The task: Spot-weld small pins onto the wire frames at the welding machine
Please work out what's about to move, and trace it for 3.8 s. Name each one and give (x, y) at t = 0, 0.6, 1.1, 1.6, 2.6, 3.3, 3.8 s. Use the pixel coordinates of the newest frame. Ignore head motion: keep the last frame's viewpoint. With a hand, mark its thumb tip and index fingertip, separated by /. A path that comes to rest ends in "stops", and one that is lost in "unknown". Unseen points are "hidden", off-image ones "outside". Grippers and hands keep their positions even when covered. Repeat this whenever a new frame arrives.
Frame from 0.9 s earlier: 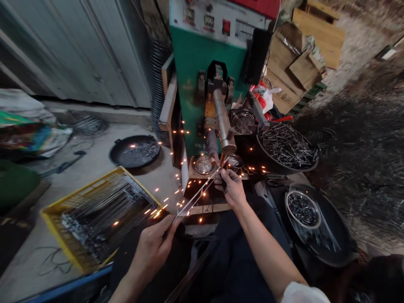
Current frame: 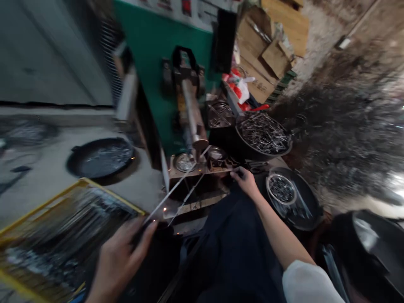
rectangular wire frame: (180, 190) (182, 189) (183, 187) (194, 176) (204, 163) (204, 157) (203, 159)
small metal pin: hidden hidden hidden (200, 193) (197, 173) (196, 165) (195, 163)
right hand: (231, 172)/(232, 173) (276, 185)/(280, 188) (283, 186)/(287, 186) (197, 192)/(201, 194) (196, 176)/(200, 181) (197, 168)/(203, 172) (195, 165)/(201, 170)

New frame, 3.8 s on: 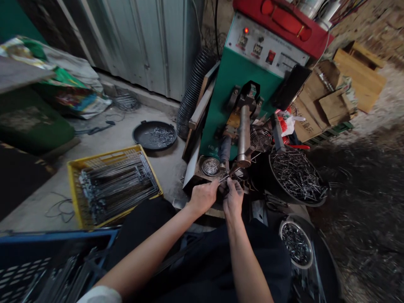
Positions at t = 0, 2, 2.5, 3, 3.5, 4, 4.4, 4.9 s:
rectangular wire frame: (232, 173) (95, 191) (113, 185) (113, 185) hidden hidden hidden hidden
rectangular wire frame: hidden hidden hidden hidden (148, 296) (174, 274) (185, 258) (189, 238)
left hand: (217, 185)/(216, 186) (4, 192)/(28, 192) (64, 198)/(71, 198) (82, 221)/(83, 224) (139, 294)/(138, 288) (149, 276)/(144, 281) (150, 259)/(145, 262) (158, 225)/(151, 229)
right hand: (229, 178)/(230, 184) (185, 272)/(183, 268) (188, 266)/(188, 259) (185, 265)/(185, 257) (194, 256)/(194, 244) (200, 251)/(199, 246) (212, 250)/(210, 243) (215, 246)/(212, 243)

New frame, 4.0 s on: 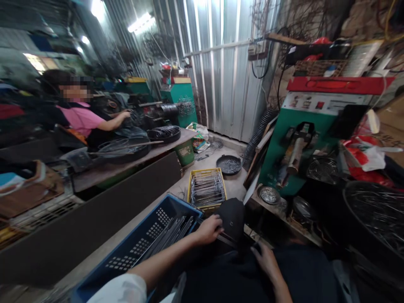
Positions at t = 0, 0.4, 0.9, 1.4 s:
rectangular wire frame: (235, 239) (243, 232) (246, 225) (270, 214)
left hand: (222, 229)/(220, 230) (227, 211)/(224, 214) (229, 205)/(225, 206) (257, 204)/(257, 206)
right hand: (253, 248)/(252, 247) (263, 244)/(262, 243) (267, 247)/(265, 248) (281, 239)/(280, 242)

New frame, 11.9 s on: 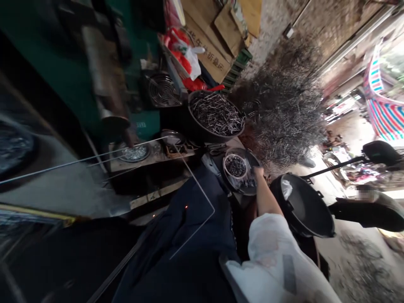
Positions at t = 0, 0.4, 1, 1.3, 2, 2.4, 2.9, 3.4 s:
rectangular wire frame: hidden hidden (145, 195) (141, 192) (137, 188) (139, 189) (139, 185) (97, 116)
straight wire rod: hidden (251, 166) (242, 163) (164, 198) (145, 187) (146, 186) (145, 182) (103, 118)

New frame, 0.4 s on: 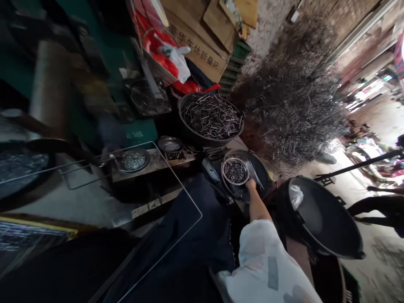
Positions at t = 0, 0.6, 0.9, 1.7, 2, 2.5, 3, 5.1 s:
rectangular wire frame: hidden (115, 221) (99, 223) (103, 214) (105, 215) (106, 209) (57, 136) hidden
straight wire rod: (251, 173) (235, 173) (123, 231) (113, 211) (114, 210) (113, 206) (64, 137) hidden
right hand: (243, 171)/(244, 171) (241, 191)/(238, 186) (153, 283)/(134, 235) (146, 257)/(106, 238) (148, 259)/(110, 240) (146, 255)/(110, 236) (116, 171)/(107, 149) (234, 170)/(233, 169)

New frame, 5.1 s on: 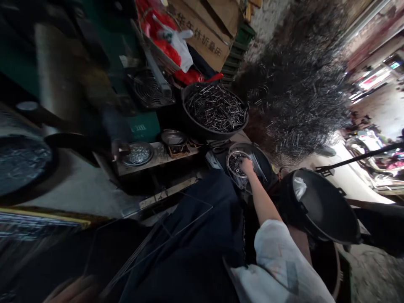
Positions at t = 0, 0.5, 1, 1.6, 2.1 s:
rectangular wire frame: hidden (143, 208) (120, 192) (92, 202) (70, 213)
small metal pin: hidden hidden (178, 173) (124, 172) (107, 171)
right hand: (240, 163)/(239, 162) (245, 164)/(244, 161) (178, 172)/(182, 173) (125, 172)/(135, 174) (109, 173)/(122, 174)

